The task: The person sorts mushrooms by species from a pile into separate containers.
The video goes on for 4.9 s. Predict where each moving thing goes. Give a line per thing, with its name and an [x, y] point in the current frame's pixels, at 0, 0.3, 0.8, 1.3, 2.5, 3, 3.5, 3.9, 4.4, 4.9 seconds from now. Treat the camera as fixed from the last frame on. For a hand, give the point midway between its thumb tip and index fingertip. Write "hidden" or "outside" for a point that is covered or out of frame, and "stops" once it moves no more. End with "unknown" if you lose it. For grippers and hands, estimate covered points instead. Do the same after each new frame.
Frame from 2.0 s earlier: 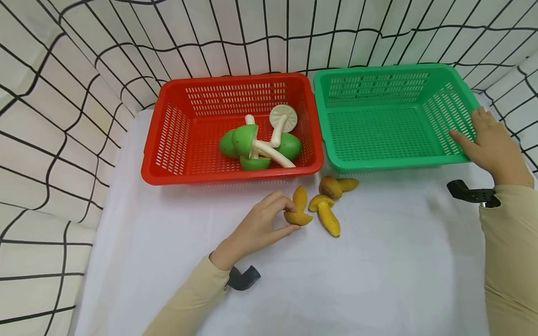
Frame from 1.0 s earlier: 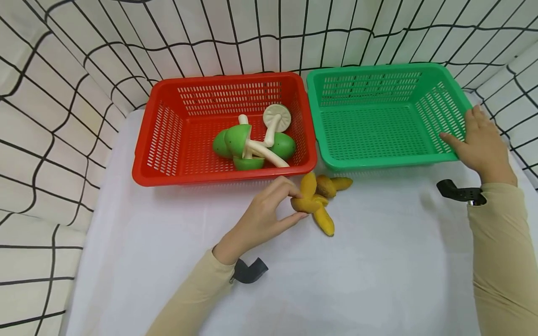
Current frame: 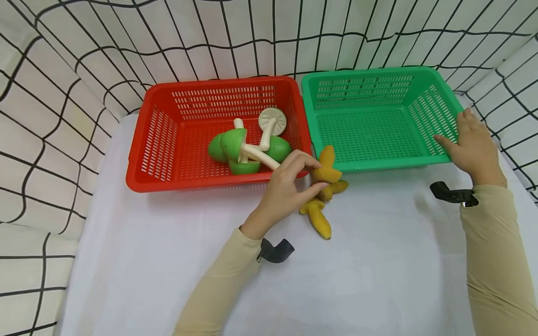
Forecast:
ochre-yellow toy mushroom: [327, 166] [332, 159] [343, 150] [349, 145] [347, 151] [342, 154] [338, 152] stops
left hand: [312, 178] [317, 168] [330, 155] [338, 144] [337, 146] [336, 145] [330, 151] [326, 170] [311, 205] [299, 203]

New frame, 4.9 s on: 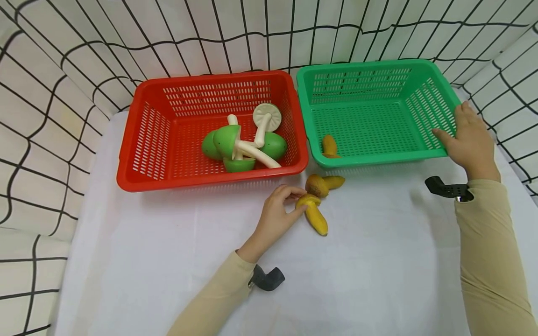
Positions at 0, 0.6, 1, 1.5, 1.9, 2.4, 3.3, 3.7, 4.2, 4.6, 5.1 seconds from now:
bright yellow long-stemmed toy mushroom: [314, 214] [314, 214] [311, 221] [311, 222] [311, 222] [312, 222] [313, 222] [314, 222] [316, 222] [318, 221] [321, 222]

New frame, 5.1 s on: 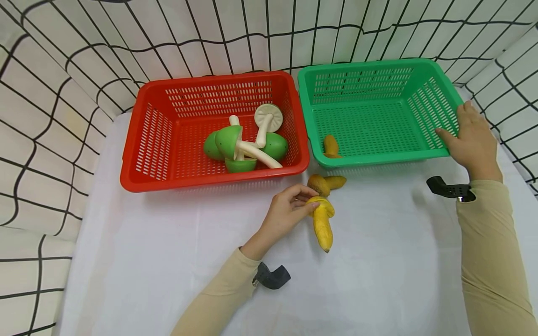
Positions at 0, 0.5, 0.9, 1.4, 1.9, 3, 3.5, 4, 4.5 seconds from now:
bright yellow long-stemmed toy mushroom: [322, 221] [323, 221] [324, 218] [320, 210] [318, 205] [323, 179] [322, 166] [328, 157] [326, 141]
left hand: [307, 201] [308, 198] [308, 195] [305, 188] [305, 182] [310, 155] [311, 145] [316, 135] [312, 122]

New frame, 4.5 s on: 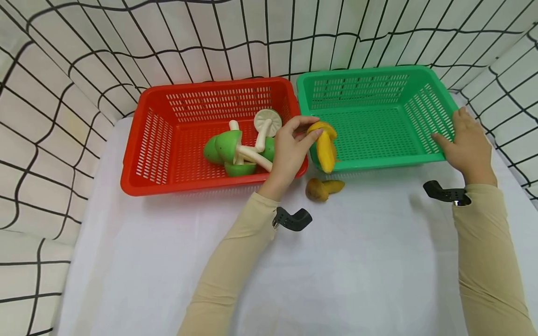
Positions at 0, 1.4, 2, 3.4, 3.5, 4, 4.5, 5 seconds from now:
bright yellow long-stemmed toy mushroom: [324, 145] [331, 134] [334, 141] [323, 135] stops
left hand: [310, 126] [317, 115] [326, 126] [320, 172] [321, 179] [314, 199] [301, 195] [302, 190]

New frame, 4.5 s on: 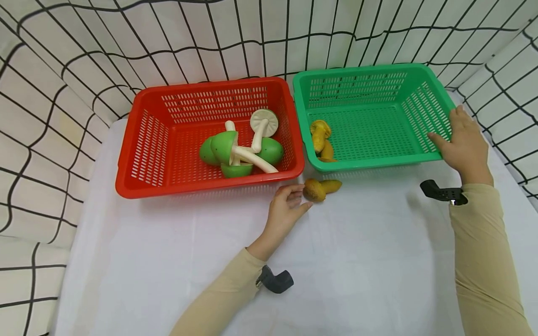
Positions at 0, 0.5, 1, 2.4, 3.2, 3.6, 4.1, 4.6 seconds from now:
left hand: [298, 196] [298, 190] [302, 186] [304, 191] [305, 195] [308, 198] stops

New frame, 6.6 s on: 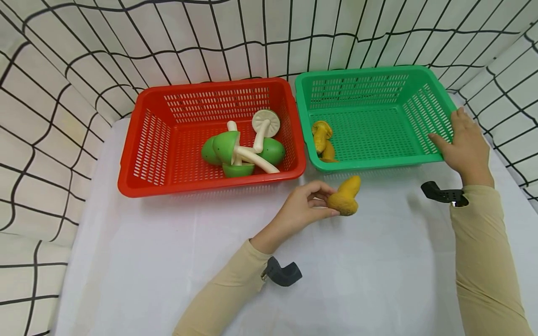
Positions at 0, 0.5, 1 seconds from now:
brown-capped yellow toy mushroom: [346, 197] [346, 165] [343, 139]
left hand: [326, 203] [328, 173] [330, 146]

